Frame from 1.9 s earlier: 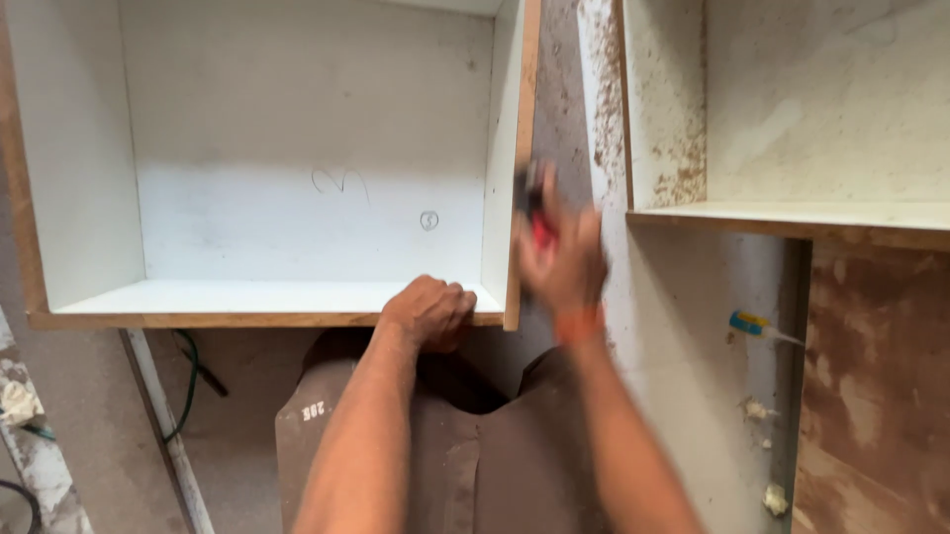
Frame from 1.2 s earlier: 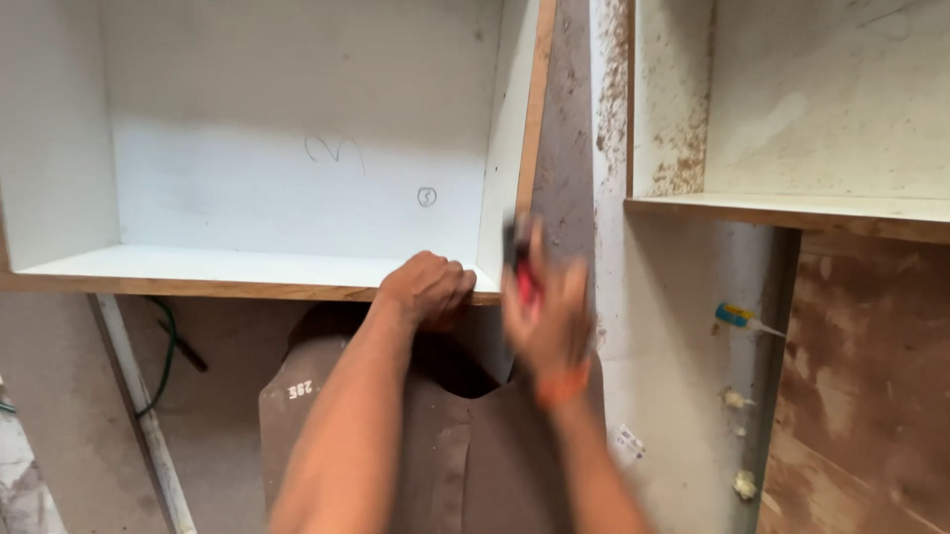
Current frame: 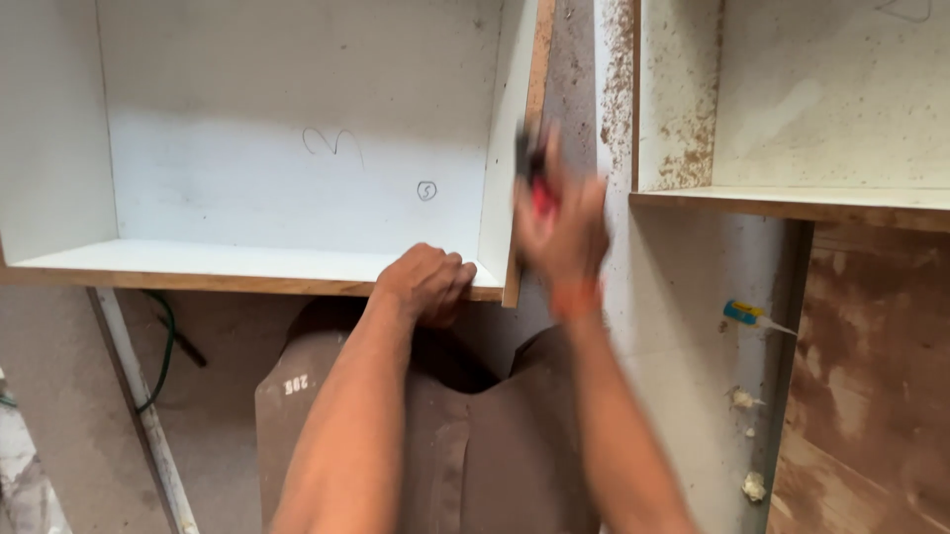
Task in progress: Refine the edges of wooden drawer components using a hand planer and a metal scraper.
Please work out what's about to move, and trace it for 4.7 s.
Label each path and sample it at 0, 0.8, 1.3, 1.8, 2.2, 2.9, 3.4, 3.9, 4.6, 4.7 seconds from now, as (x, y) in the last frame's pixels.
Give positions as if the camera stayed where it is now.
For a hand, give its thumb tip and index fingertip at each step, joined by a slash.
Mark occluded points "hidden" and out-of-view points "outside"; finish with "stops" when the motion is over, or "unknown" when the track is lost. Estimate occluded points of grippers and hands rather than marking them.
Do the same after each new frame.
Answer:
white wooden drawer marked 3: (289, 116) (281, 77) (289, 96) (290, 80) (280, 77) (287, 81) (292, 78) (295, 82) (300, 85) (302, 87)
red and black hand planer: (536, 181) (535, 237) outside outside (548, 225) (555, 193) (558, 68) outside outside outside
left hand: (455, 294)/(455, 274) (461, 295)/(465, 256) (468, 309)/(453, 275) (465, 308)/(456, 277) (468, 304)/(458, 275) (469, 302)/(463, 273) (463, 305)/(451, 277) (456, 314)/(452, 283) stops
right hand: (519, 196)/(561, 138) (516, 226)/(552, 165) outside outside (524, 211)/(568, 147) (528, 184)/(571, 118) (542, 79)/(579, 16) outside (552, 34)/(582, 7) (549, 54)/(577, 34)

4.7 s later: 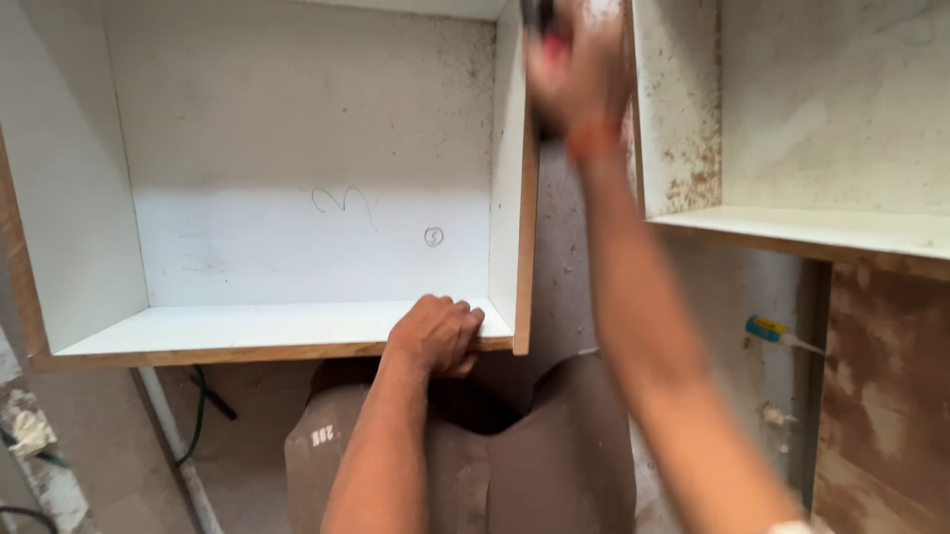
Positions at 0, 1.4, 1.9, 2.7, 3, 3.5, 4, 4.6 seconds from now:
white wooden drawer marked 3: (300, 157) (293, 173) (297, 203) (295, 189) (297, 179) (294, 150) (303, 138) (302, 124)
red and black hand planer: (548, 42) (532, 199) (546, 389) (535, 305) (543, 129) (551, 162) (545, 295) (561, 197)
left hand: (468, 355)/(460, 328) (472, 346)/(465, 327) (470, 351)/(453, 333) (468, 340)/(454, 331) (475, 343)/(460, 330) (474, 338)/(467, 322) (482, 338)/(475, 315) (485, 331)/(473, 306)
right hand: (536, 102)/(561, 80) (516, 211)/(544, 151) (526, 386)/(563, 340) (515, 304)/(542, 255) (521, 149)/(548, 91) (531, 166)/(566, 106) (525, 290)/(557, 233) (537, 190)/(575, 120)

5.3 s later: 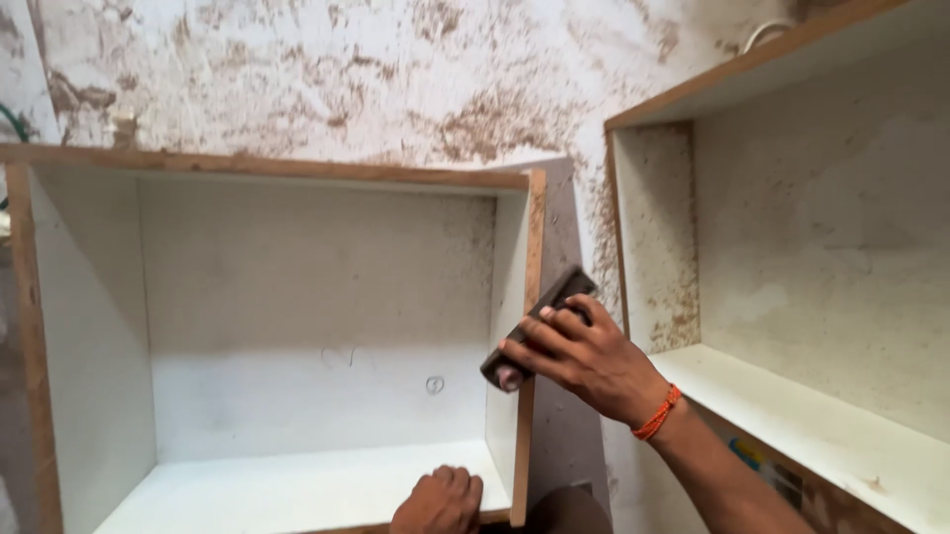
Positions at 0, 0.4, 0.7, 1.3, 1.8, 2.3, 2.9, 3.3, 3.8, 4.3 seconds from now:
white wooden drawer marked 3: (297, 341) (298, 347) (299, 343) (297, 300) (294, 300) (298, 292) (303, 287) (294, 285) (295, 316) (290, 298)
red and black hand planer: (539, 328) (530, 318) (535, 316) (545, 288) (567, 155) (572, 96) (549, 131) (554, 153) (549, 164) (560, 122)
left hand: (473, 506)/(459, 487) (468, 501)/(461, 493) (477, 509)/(464, 493) (462, 361)/(442, 355) (452, 202)/(425, 179) (432, 176)/(420, 181) (431, 170)/(438, 181) (432, 177)/(441, 179) (436, 207)/(446, 203) (431, 188)/(440, 194)
right hand: (547, 354)/(503, 338) (539, 356)/(496, 349) (546, 364)/(499, 347) (502, 315)/(582, 278) (533, 172)/(573, 157) (536, 114)/(576, 92) (519, 156)/(565, 124) (520, 163)/(568, 136) (522, 174)/(569, 139) (523, 163)/(568, 134)

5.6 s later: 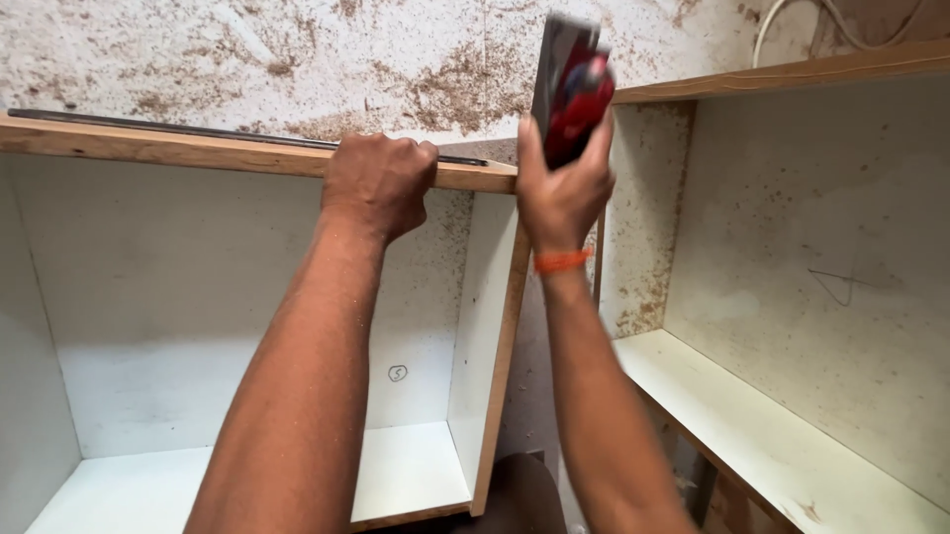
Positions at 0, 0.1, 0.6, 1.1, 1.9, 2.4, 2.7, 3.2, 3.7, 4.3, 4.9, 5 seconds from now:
white wooden drawer marked 3: (249, 314) (249, 318) (251, 326) (240, 331) (233, 316) (237, 304) (245, 301) (249, 310) (241, 322) (248, 330) (242, 323) (245, 300)
red and black hand planer: (573, 98) (562, 171) (564, 225) (577, 109) (575, 133) (527, 316) (573, 88) (583, 101) (565, 158) (539, 246) (569, 116) (586, 80)
left hand: (401, 172)/(410, 182) (403, 179)/(415, 186) (414, 184)/(425, 182) (409, 193)/(421, 197) (398, 160)/(410, 168) (397, 166)/(409, 174) (404, 169)/(413, 176) (410, 185)/(420, 179) (399, 178)/(410, 181) (390, 177)/(399, 190) (401, 176)/(413, 175) (400, 152)/(409, 161)
right hand: (525, 138)/(579, 108) (516, 195)/(579, 157) (525, 220)/(584, 187) (527, 161)/(584, 126) (526, 176)/(584, 145) (491, 327)/(530, 301) (532, 123)/(582, 95) (530, 149)/(577, 129) (519, 190)/(581, 156) (501, 257)/(544, 230) (527, 141)/(578, 109) (535, 121)/(586, 92)

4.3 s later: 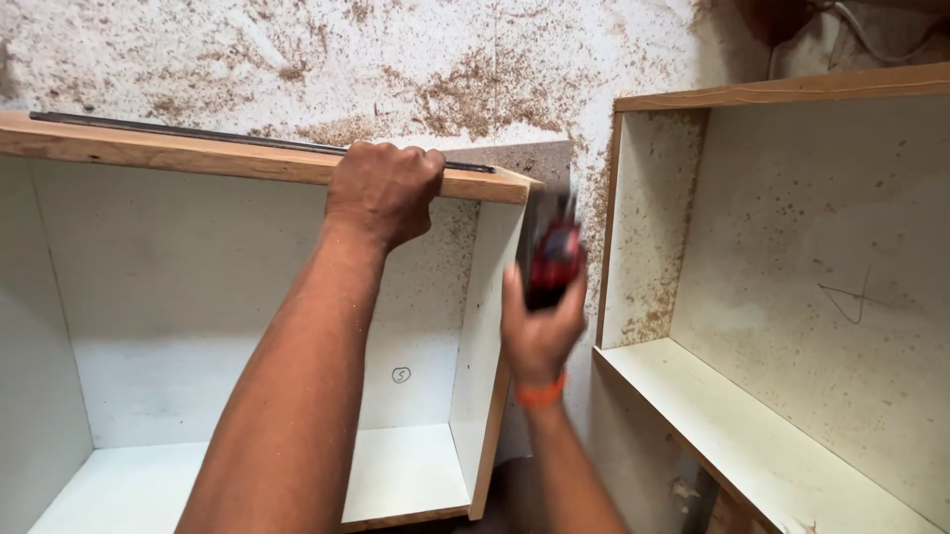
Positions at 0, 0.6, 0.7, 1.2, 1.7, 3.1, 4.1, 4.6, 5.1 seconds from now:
white wooden drawer marked 3: (249, 319) (244, 311) (248, 288) (247, 297) (251, 295) (258, 305) (262, 325) (266, 311) (257, 294)
red and black hand planer: (551, 255) (593, 125) (613, 90) (586, 170) (617, 89) (607, 140) (530, 423) (593, 208) (602, 157)
left hand: (404, 173)/(412, 187) (415, 173)/(428, 173) (416, 149)/(424, 158) (425, 150)/(436, 154) (429, 163)/(442, 167) (432, 162)/(440, 172) (432, 153)/(418, 167) (426, 151)/(426, 173) (421, 143)/(432, 161)
right hand: (511, 264)/(557, 239) (547, 147)/(602, 119) (557, 127)/(611, 102) (551, 159)/(627, 124) (559, 147)/(619, 112) (559, 161)/(623, 131) (495, 437)/(549, 407) (551, 227)/(605, 201) (555, 168)/(615, 142)

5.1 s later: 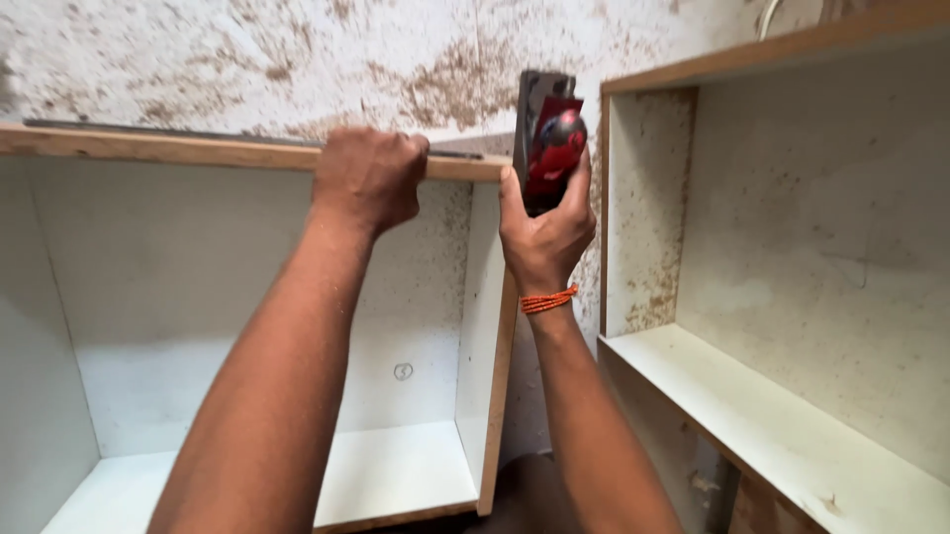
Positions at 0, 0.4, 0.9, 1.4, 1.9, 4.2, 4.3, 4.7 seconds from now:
white wooden drawer marked 3: (245, 316) (245, 320) (251, 324) (251, 339) (254, 342) (210, 391) stops
red and black hand planer: (551, 147) (543, 156) (552, 102) (541, 171) (532, 318) hidden hidden hidden
left hand: (386, 160)/(399, 175) (399, 169)/(409, 170) (403, 177)/(407, 183) (399, 175)/(408, 183) (393, 174)/(398, 189) unknown
right hand: (508, 164)/(561, 131) (504, 172)/(571, 130) (507, 153)/(559, 111) (506, 181)/(566, 135) (499, 341)/(551, 305) outside outside/(577, 527) outside/(559, 526)

